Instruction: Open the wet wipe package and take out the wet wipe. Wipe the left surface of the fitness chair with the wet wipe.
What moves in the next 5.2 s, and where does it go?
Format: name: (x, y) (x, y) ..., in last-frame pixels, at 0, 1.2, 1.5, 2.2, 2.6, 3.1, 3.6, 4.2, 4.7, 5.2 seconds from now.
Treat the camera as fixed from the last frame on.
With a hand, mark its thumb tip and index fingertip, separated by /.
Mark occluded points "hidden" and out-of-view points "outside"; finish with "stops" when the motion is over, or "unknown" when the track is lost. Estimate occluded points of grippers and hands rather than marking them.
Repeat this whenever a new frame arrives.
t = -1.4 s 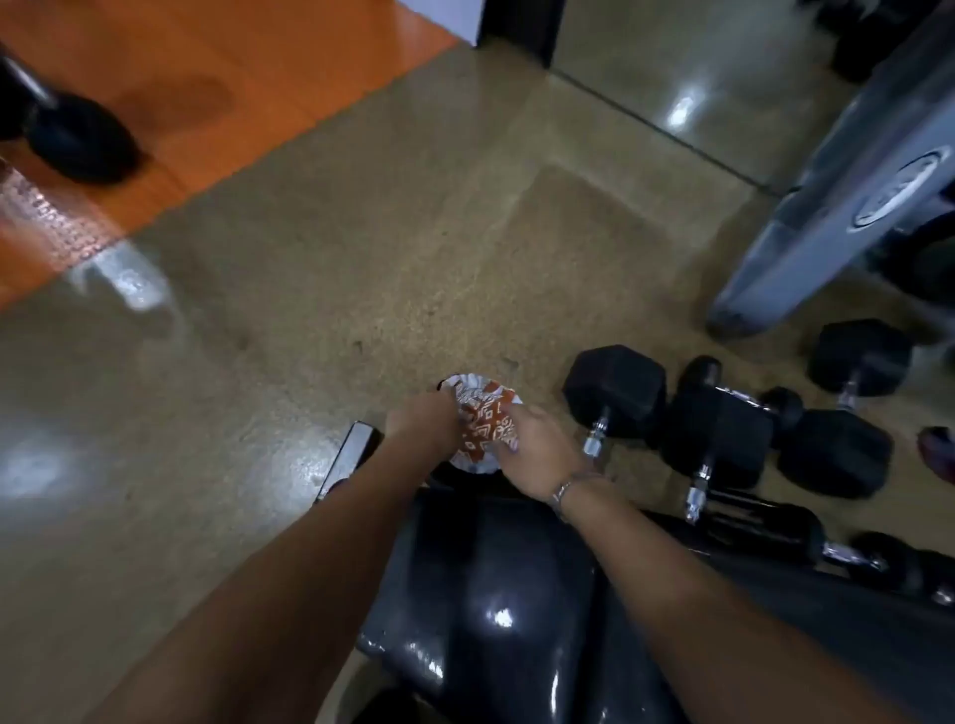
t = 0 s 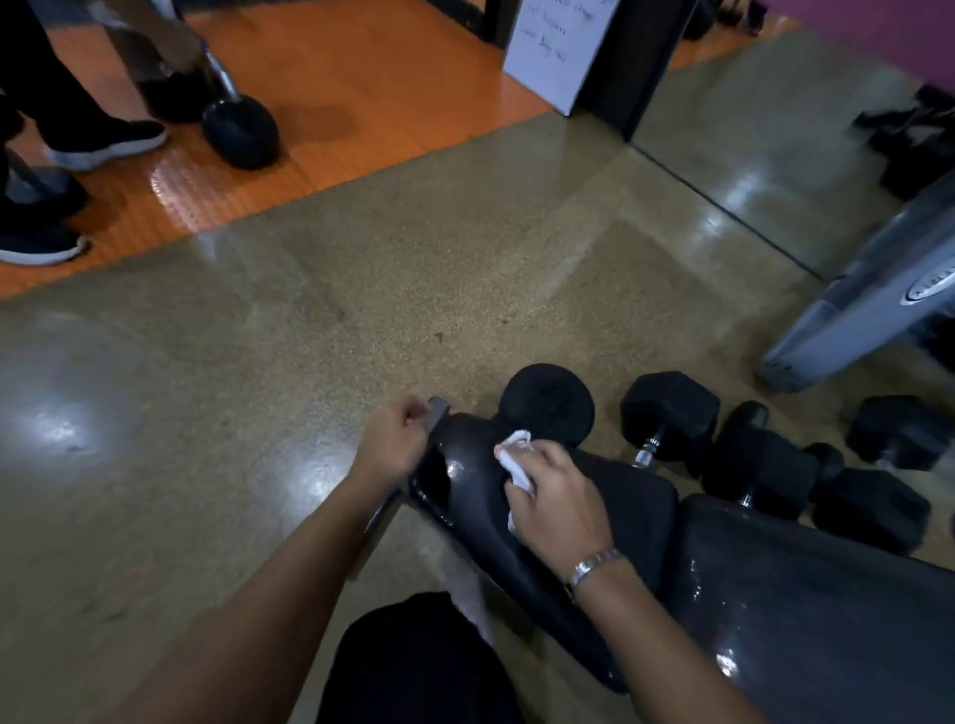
white wet wipe with orange print: (516, 461) (491, 440) (485, 461) (464, 428) (474, 432) (443, 449) (440, 486) (489, 563) (530, 542) (527, 542)
left hand: (422, 420)/(437, 417) (404, 471)/(427, 474) (406, 453)/(443, 438) (406, 446)/(441, 433) (412, 450)/(445, 431) (394, 459)/(439, 432) (411, 444)/(444, 428) (452, 471)/(472, 459) (460, 475)/(485, 465) (471, 487)/(490, 474)
right hand: (513, 483)/(498, 453) (473, 453)/(478, 428) (473, 483)/(469, 448) (459, 419)/(467, 408) (458, 445)/(465, 411) (425, 469)/(430, 427) (422, 528)/(434, 479) (476, 604)/(484, 536) (508, 566)/(528, 515) (502, 576)/(526, 523)

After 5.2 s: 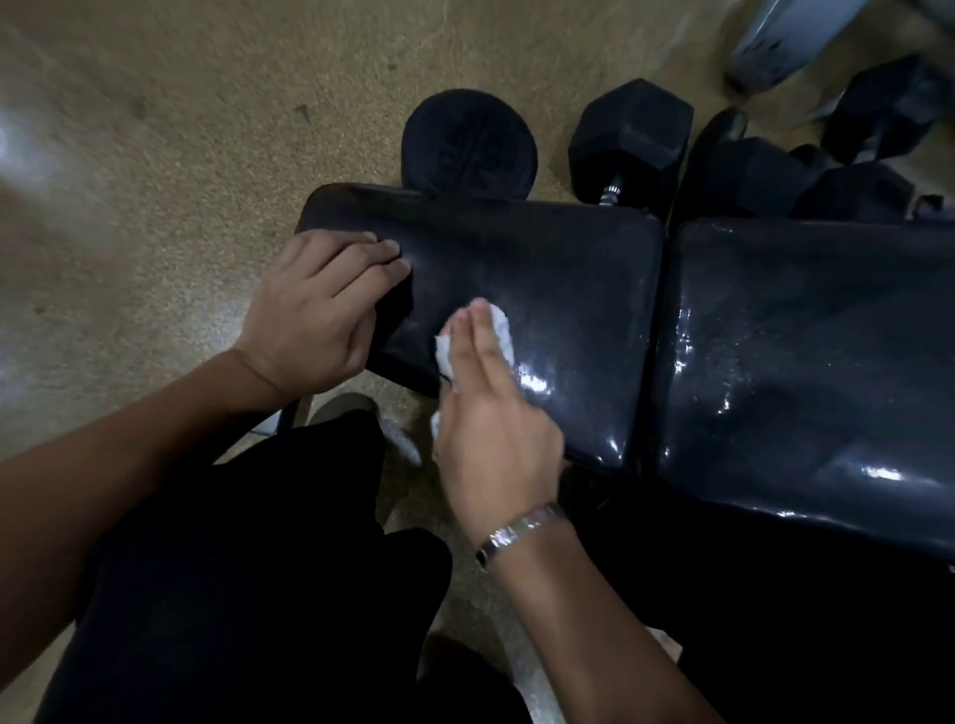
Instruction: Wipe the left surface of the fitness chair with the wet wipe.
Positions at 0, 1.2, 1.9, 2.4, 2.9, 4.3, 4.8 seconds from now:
white wet wipe with orange print: (473, 343) (549, 373) (599, 403) (621, 385) (608, 411) (626, 361) (633, 347)
left hand: (372, 289)/(398, 265) (409, 315)/(425, 286) (407, 313)/(420, 288) (408, 313)/(418, 287) (468, 384)/(528, 354) (486, 392)/(538, 354) (489, 392)/(538, 354)
right hand: (449, 394)/(465, 318) (524, 413)/(547, 340) (571, 449)/(586, 378) (590, 418)/(606, 359) (576, 453)/(594, 383) (595, 383)/(623, 331) (597, 367)/(632, 318)

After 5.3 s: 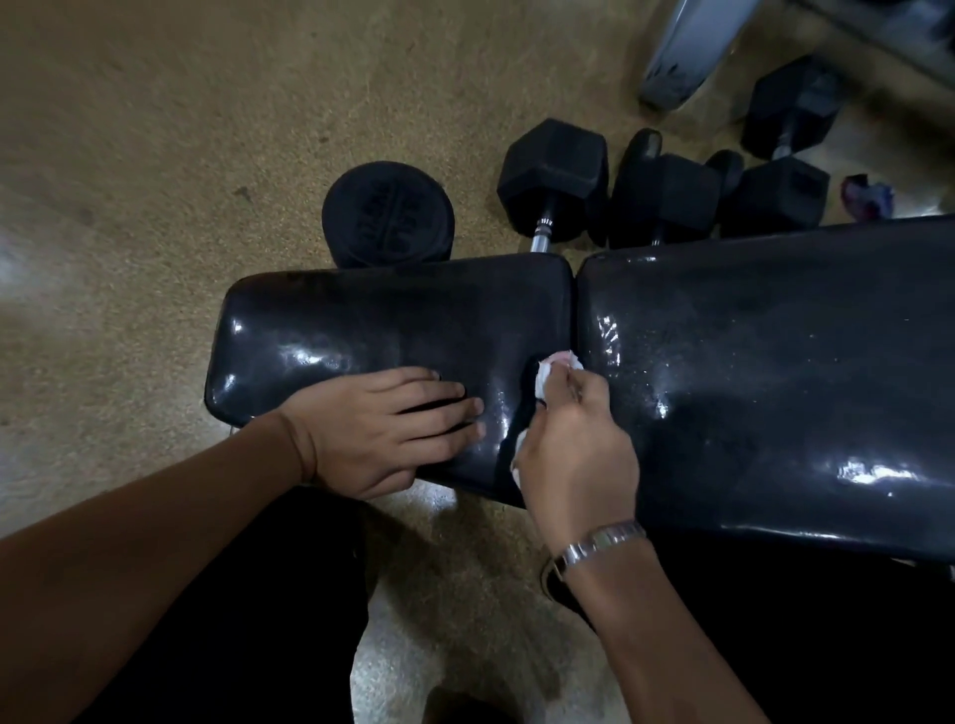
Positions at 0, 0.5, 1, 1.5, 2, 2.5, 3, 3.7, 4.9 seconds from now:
white wet wipe with orange print: (555, 376) (526, 319) (511, 348) (489, 309) (432, 323) (435, 342) (417, 307) (399, 280) (504, 290)
left hand: (418, 450)/(469, 405) (418, 450)/(467, 407) (418, 453)/(467, 409) (422, 453)/(469, 413) (410, 457)/(439, 432) (288, 271)/(284, 249) (290, 277)/(293, 276) (286, 279)/(291, 278) (404, 261)/(391, 282)
right hand: (545, 411)/(556, 359) (500, 370)/(521, 301) (506, 407)/(495, 340) (488, 368)/(469, 293) (449, 377)/(406, 312) (455, 394)/(415, 332) (424, 355)/(396, 294) (407, 319)/(377, 265) (506, 332)/(480, 273)

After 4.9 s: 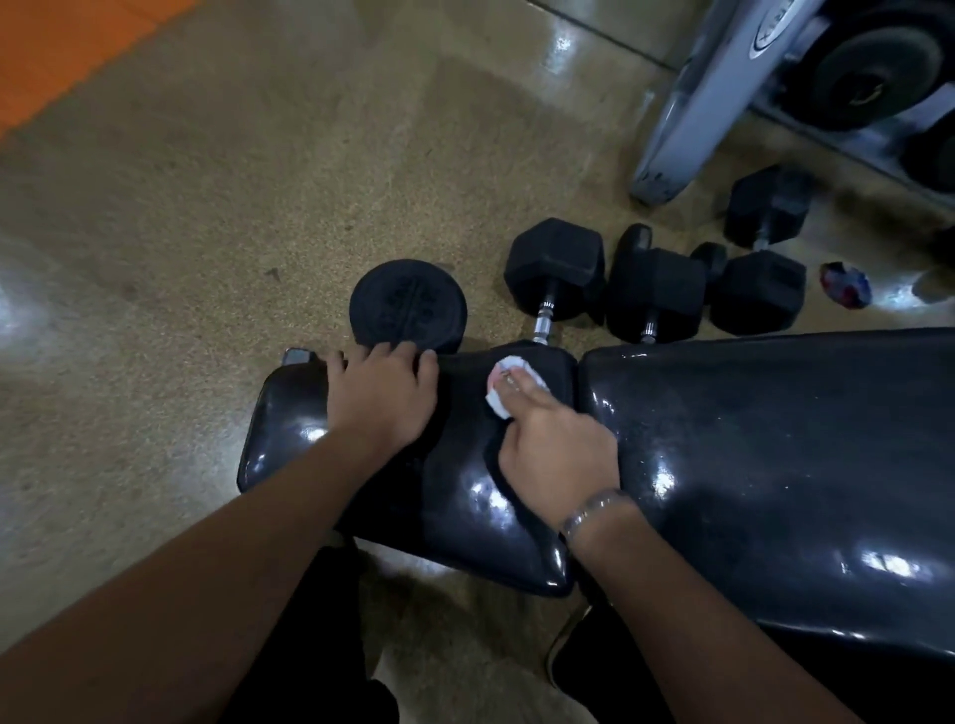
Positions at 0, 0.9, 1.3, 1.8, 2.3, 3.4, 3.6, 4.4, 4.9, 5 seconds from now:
white wet wipe with orange print: (513, 385) (531, 365) (554, 368) (557, 363) (561, 424) (560, 568) (561, 581) (631, 536) (623, 546) (601, 524)
left hand: (424, 355)/(411, 370) (427, 357)/(412, 373) (427, 358)/(411, 370) (425, 357)/(408, 367) (427, 358)/(409, 366) (513, 417)/(510, 379) (514, 417)/(511, 380) (594, 496)/(597, 517) (655, 547)/(603, 526) (624, 556)/(586, 524)
right hand: (515, 423)/(492, 369) (524, 405)/(517, 345) (543, 406)/(550, 343) (537, 400)/(565, 343) (547, 478)/(568, 403) (543, 636)/(568, 541) (549, 655)/(570, 550) (626, 583)/(618, 537) (631, 670)/(603, 602) (682, 625)/(651, 588)

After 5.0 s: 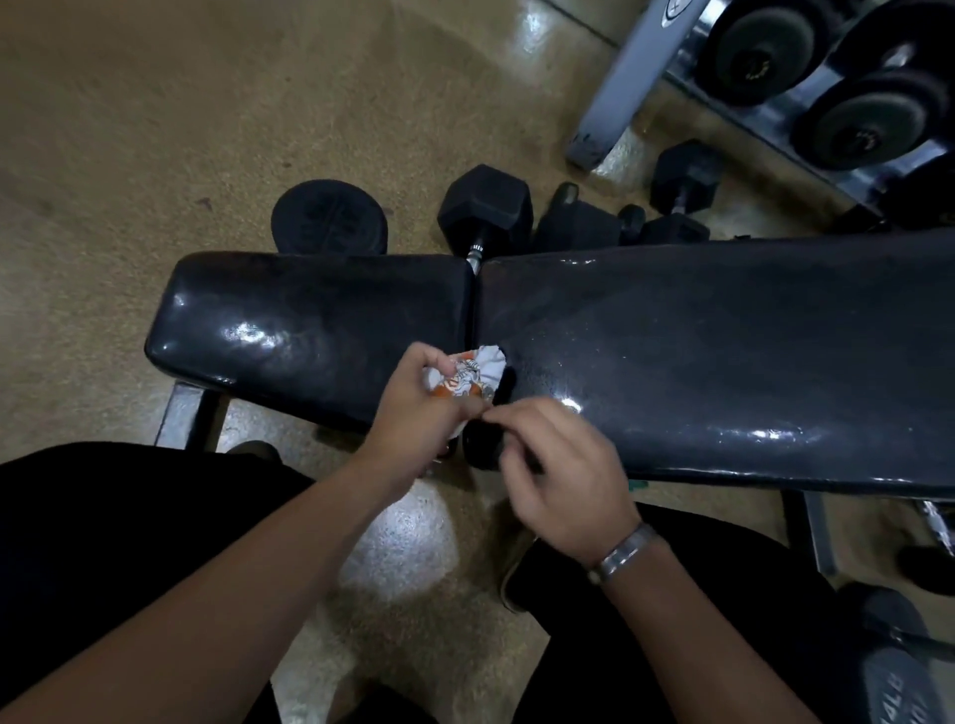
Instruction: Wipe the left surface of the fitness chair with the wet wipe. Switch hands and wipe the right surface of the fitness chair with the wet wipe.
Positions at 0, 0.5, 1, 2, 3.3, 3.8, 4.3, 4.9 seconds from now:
white wet wipe with orange print: (467, 375) (482, 426) (495, 388) (493, 367) (517, 293) (540, 255) (573, 280) (538, 260)
left hand: (485, 401)/(455, 374) (487, 457)/(496, 422) (501, 414)/(503, 389) (492, 385)/(503, 375) (510, 310)/(523, 299) (544, 267)/(550, 253) (568, 296)/(580, 288) (539, 270)/(551, 255)
right hand: (516, 437)/(494, 410) (606, 403)/(596, 384) (622, 407)/(613, 381) (621, 405)/(613, 382) (620, 410)/(613, 383) (697, 391)/(674, 365) (722, 408)/(700, 378) (716, 411)/(701, 380)

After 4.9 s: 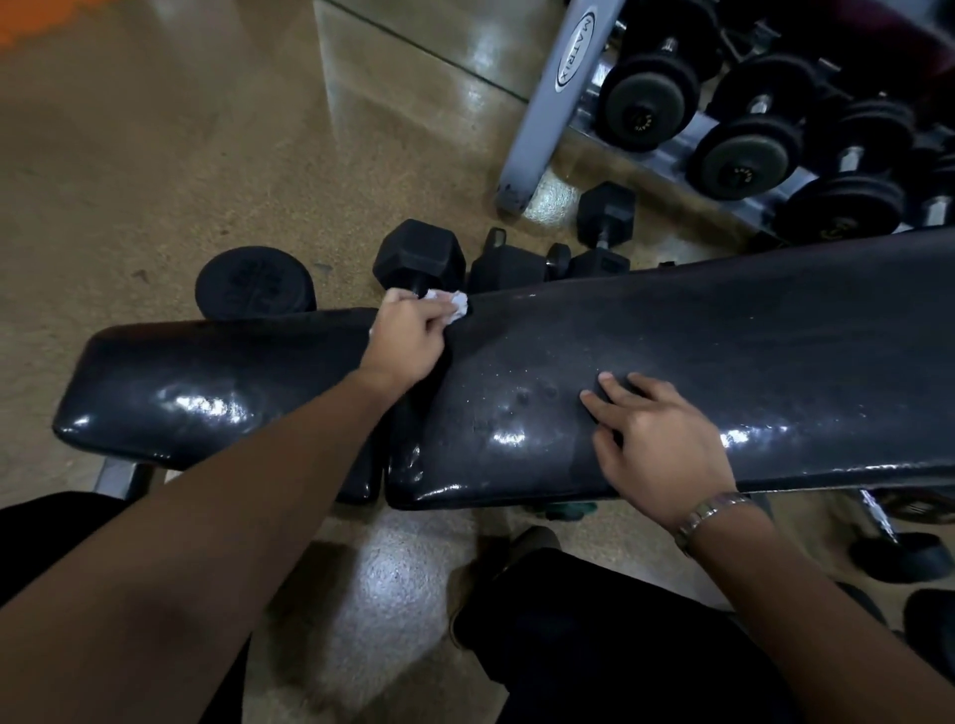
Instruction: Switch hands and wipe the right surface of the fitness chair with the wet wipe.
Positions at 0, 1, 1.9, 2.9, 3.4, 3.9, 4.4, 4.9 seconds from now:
white wet wipe with orange print: (443, 306) (466, 369) (488, 372) (483, 417) (527, 425) (562, 460) (513, 430) (525, 285)
left hand: (444, 315)/(454, 300) (456, 385)/(474, 372) (487, 396)/(505, 372) (465, 433)/(489, 419) (512, 449)/(540, 433) (537, 486)/(581, 469) (496, 451)/(525, 435) (518, 289)/(529, 281)

